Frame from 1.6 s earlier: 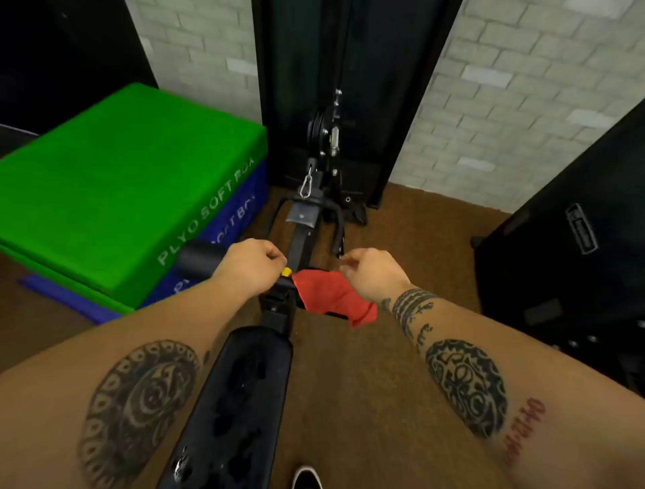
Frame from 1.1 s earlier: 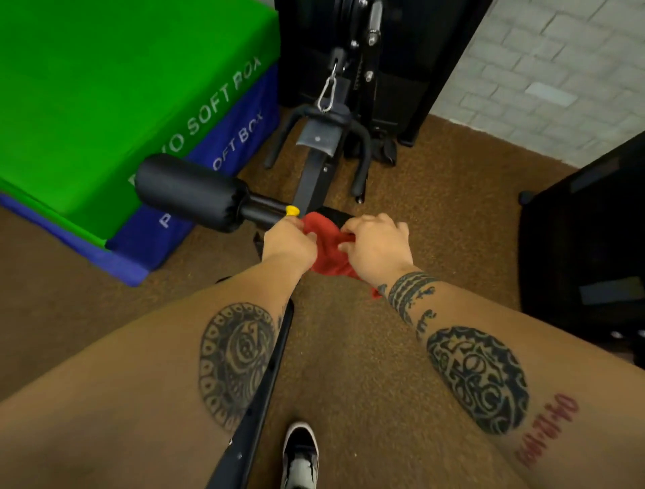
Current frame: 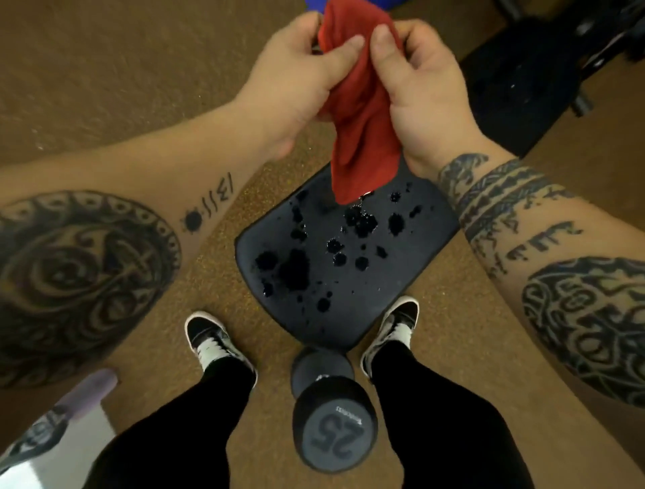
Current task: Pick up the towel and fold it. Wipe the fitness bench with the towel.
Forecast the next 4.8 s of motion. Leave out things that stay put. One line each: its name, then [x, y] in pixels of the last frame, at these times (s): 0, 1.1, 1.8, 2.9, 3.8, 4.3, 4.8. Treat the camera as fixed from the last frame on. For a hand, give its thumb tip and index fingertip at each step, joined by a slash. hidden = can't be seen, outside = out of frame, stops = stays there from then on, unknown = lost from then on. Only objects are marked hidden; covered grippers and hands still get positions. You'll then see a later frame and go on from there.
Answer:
red towel: [361, 106] [392, 184] [298, 248] [311, 205] [295, 215] [272, 218] [264, 215]
left hand: [358, 43]/[353, 42] [358, 111]/[347, 55] [271, 195]/[270, 192] [245, 238]/[250, 228] [226, 229]/[226, 207] [247, 190]/[256, 161] [233, 172]/[257, 156]
right hand: [374, 40]/[371, 56] [387, 120]/[377, 107] [276, 194]/[248, 167] [289, 222]/[277, 213] [250, 237]/[229, 229] [260, 173]/[240, 155] [278, 215]/[264, 192]

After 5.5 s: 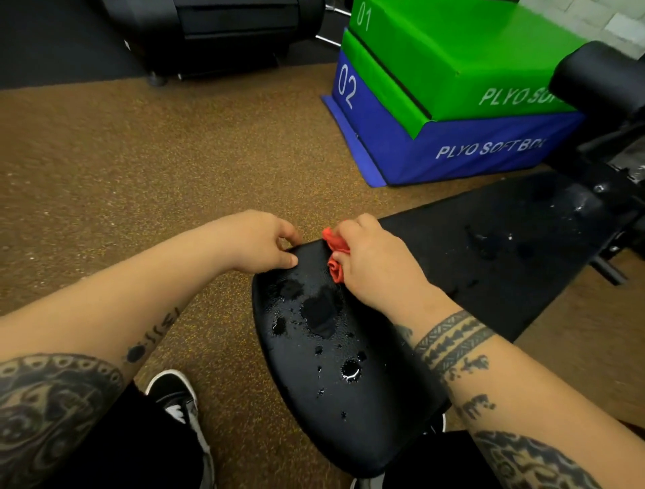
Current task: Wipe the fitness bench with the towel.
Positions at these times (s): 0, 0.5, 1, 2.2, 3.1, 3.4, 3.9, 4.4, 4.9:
red towel: [337, 252] [335, 258] [328, 269] [354, 384] [314, 397] [326, 363] [315, 318] [256, 294] [272, 289]
left hand: [298, 261]/[303, 246] [282, 264]/[293, 249] [287, 267]/[295, 246] [271, 274]/[290, 254] [274, 276]/[286, 248] [276, 274]/[286, 246] [268, 270]/[281, 249] [243, 236]/[258, 230] [263, 241]/[273, 231]
right hand: [335, 251]/[338, 235] [331, 270]/[328, 245] [338, 281]/[317, 257] [369, 386]/[339, 376] [326, 421]/[305, 397] [333, 371]/[320, 346] [321, 324]/[309, 307] [260, 306]/[248, 297] [276, 308]/[261, 283]

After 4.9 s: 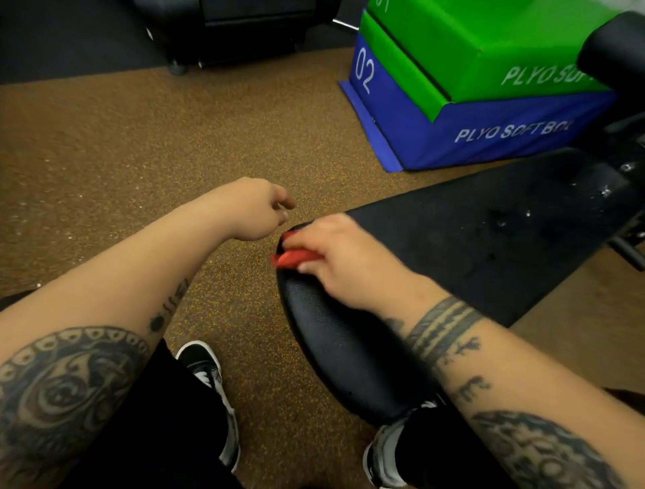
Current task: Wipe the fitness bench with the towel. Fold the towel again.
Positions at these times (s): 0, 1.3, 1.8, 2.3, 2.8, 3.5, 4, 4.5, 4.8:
red towel: [296, 255] [508, 308] [512, 330] [538, 266] outside outside outside outside outside
left hand: [287, 212]/[295, 205] [364, 225]/[362, 199] [369, 231]/[371, 206] [548, 231]/[538, 211] outside outside/[644, 183] outside outside outside
right hand: [300, 272]/[286, 250] [511, 318]/[505, 304] [524, 310]/[520, 300] [578, 191]/[574, 201] outside outside outside outside outside

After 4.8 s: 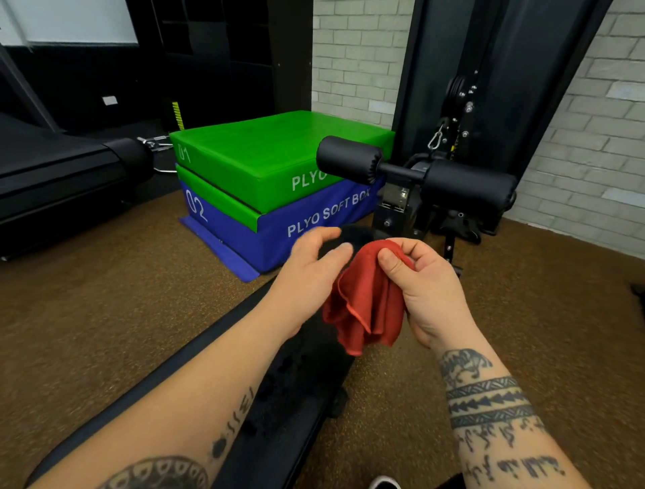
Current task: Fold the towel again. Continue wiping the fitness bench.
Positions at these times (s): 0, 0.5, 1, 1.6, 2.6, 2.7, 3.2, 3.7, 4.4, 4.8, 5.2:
red towel: [369, 294] [346, 282] [271, 370] [238, 426] [176, 463] outside outside [215, 464] [348, 380] [339, 380] [345, 349]
left hand: [353, 245]/[344, 230] [340, 233]/[344, 235] [220, 329]/[224, 336] [150, 418]/[152, 377] [141, 402]/[158, 377] [135, 398]/[154, 375] [123, 408]/[139, 384] [173, 411]/[177, 377] [192, 378]/[201, 360] [200, 376]/[206, 355] [196, 377]/[201, 355]
right hand: [378, 256]/[379, 245] [361, 246]/[351, 235] [259, 351]/[259, 328] [223, 412]/[234, 401] [169, 459]/[161, 440] outside outside [205, 481]/[205, 448] [333, 365]/[354, 364] [327, 371]/[347, 376] [333, 348]/[346, 344]

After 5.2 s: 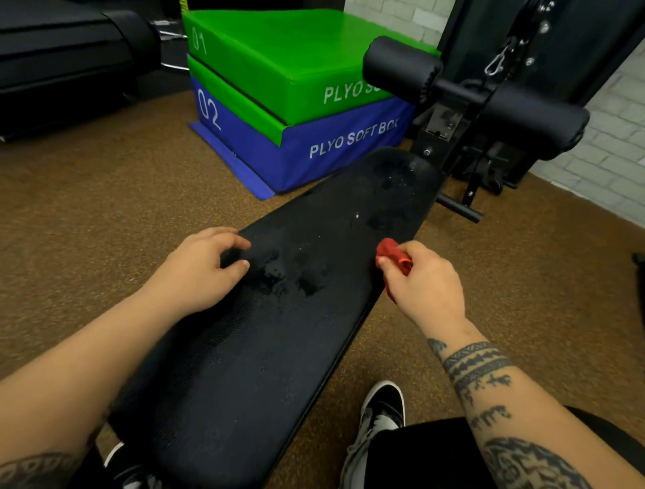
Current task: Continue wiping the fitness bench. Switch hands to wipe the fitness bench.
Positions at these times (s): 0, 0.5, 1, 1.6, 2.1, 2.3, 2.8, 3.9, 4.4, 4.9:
red towel: [393, 260] [320, 269] [311, 291] [363, 295] [356, 290] [333, 308] [224, 245] [287, 275] [291, 257] [228, 211]
left hand: [244, 267]/[247, 248] [244, 266]/[246, 247] [239, 265]/[240, 240] [240, 264]/[241, 240] [264, 279]/[268, 262] [264, 274]/[271, 262] [236, 213]/[232, 189] [303, 283]/[281, 278] [299, 259]/[291, 250] [237, 204]/[227, 211]
right hand: [381, 257]/[392, 257] [317, 278]/[310, 265] [311, 301]/[300, 294] [349, 293]/[336, 286] [338, 284]/[329, 271] [314, 287]/[313, 281] [319, 187]/[283, 215] [325, 259]/[356, 233] stops

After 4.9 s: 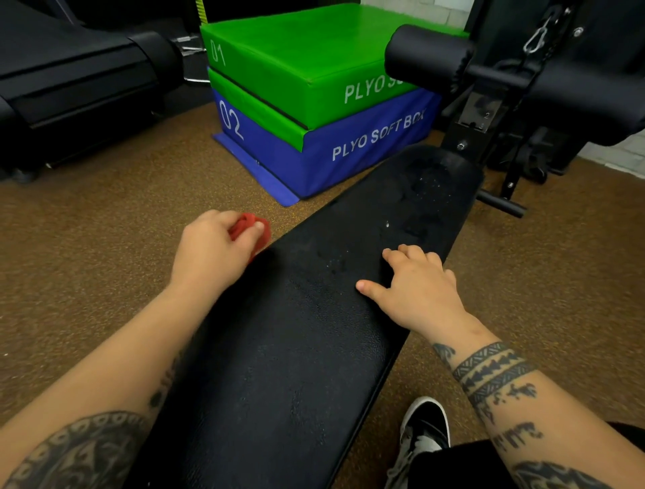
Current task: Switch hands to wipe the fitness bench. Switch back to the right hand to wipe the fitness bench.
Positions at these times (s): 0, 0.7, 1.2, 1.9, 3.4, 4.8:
red towel: [250, 232] [265, 248] [377, 279] [371, 309] [331, 262] [344, 302]
left hand: [260, 225]/[250, 231] [276, 220]/[264, 235] [288, 228]/[287, 226] [283, 257]/[279, 241] [273, 253]/[276, 237] [287, 255]/[289, 245]
right hand: [357, 279]/[386, 246] [350, 247]/[352, 236] [367, 250]/[370, 230] [348, 295]/[328, 294] [336, 252]/[315, 236] [348, 313]/[331, 297]

